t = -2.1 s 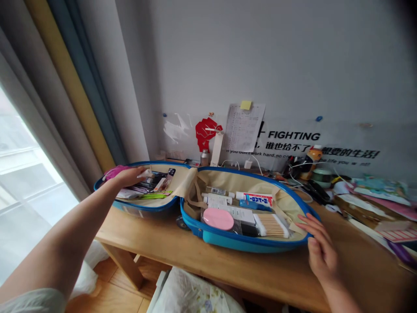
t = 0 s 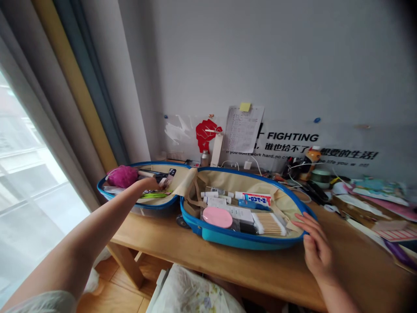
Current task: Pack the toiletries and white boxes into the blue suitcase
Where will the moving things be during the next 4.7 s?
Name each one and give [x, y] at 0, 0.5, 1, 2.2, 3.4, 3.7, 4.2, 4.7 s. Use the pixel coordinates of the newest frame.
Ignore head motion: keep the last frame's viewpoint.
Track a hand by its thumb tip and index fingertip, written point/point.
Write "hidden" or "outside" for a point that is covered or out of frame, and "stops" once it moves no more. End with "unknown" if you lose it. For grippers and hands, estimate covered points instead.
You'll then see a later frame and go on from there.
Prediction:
small white and pink box: hidden [188, 159] [218, 184] stops
small beige cosmetic tube: hidden hidden hidden hidden hidden hidden [205, 161] [218, 188]
left hand: [162, 190]/[159, 188] [182, 166]/[181, 163] [212, 184]/[215, 180] [211, 178]/[218, 174] [150, 176]/[152, 174] [147, 172]/[152, 171] [203, 168]/[206, 163] [214, 190]/[215, 187]

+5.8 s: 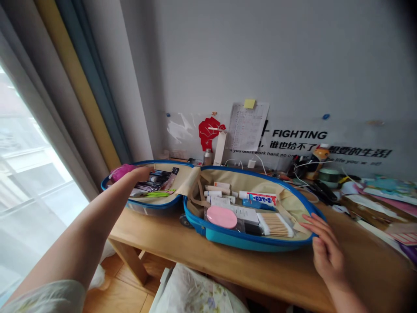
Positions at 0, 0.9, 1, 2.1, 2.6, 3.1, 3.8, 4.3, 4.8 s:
small white bottle: hidden [183, 153] [189, 155] [214, 193] stops
left hand: [151, 178]/[155, 173] [179, 158]/[181, 152] [185, 160]/[187, 154] [218, 175]/[222, 174] [169, 172]/[165, 175] [170, 181]/[162, 186] [171, 188]/[165, 189] [175, 184]/[169, 188] unknown

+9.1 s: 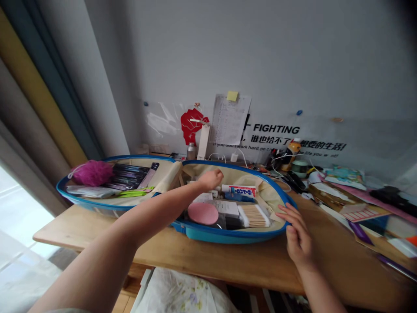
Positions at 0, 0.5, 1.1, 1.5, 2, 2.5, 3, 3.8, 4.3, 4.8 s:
lime green toiletry packet: [133, 192] [133, 192] [133, 192] [133, 192] [133, 192] [133, 192] [133, 192] [133, 192] [137, 190] [145, 165]
left hand: [221, 176]/[222, 179] [225, 183]/[225, 182] [224, 185]/[225, 184] [223, 194]/[226, 193] [223, 196]/[224, 197] [223, 197]/[225, 198] [227, 187]/[228, 188] [112, 172]/[118, 169] [126, 193]/[136, 190] [142, 175]/[142, 177]

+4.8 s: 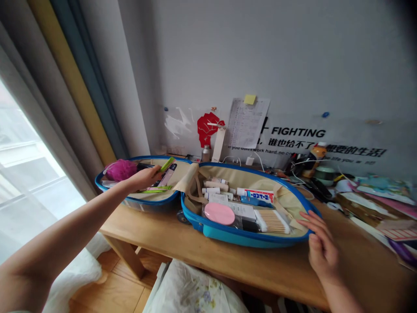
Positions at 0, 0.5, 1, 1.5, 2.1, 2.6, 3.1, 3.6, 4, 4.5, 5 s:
lime green toiletry packet: [166, 165] [225, 190] [220, 196] [221, 197] [226, 195] stops
lime green toiletry packet: [159, 189] [159, 189] [159, 189] [159, 189] [159, 189] [159, 189] [159, 189] [161, 187] [194, 157] [245, 199] [247, 201]
left hand: [163, 175]/[162, 176] [215, 188]/[220, 187] [214, 196]/[220, 192] [208, 192]/[208, 192] [221, 194]/[220, 196] [216, 181]/[217, 182] [151, 185]/[155, 185] [155, 189]/[154, 187] [186, 160]/[183, 158] [234, 198]/[233, 197] [237, 200]/[234, 198]

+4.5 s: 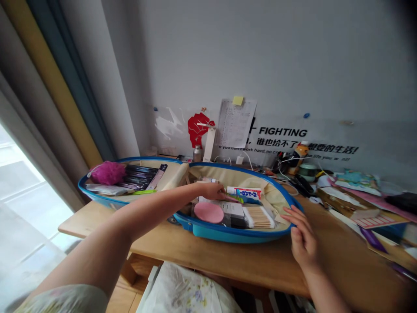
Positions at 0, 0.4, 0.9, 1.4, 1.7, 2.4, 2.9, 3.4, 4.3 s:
lime green toiletry packet: [145, 192] [145, 192] [145, 192] [145, 192] [146, 192] [157, 170] [234, 191] [232, 199] [226, 199]
left hand: [224, 197]/[223, 195] [227, 199]/[224, 197] [219, 180]/[220, 183] unknown

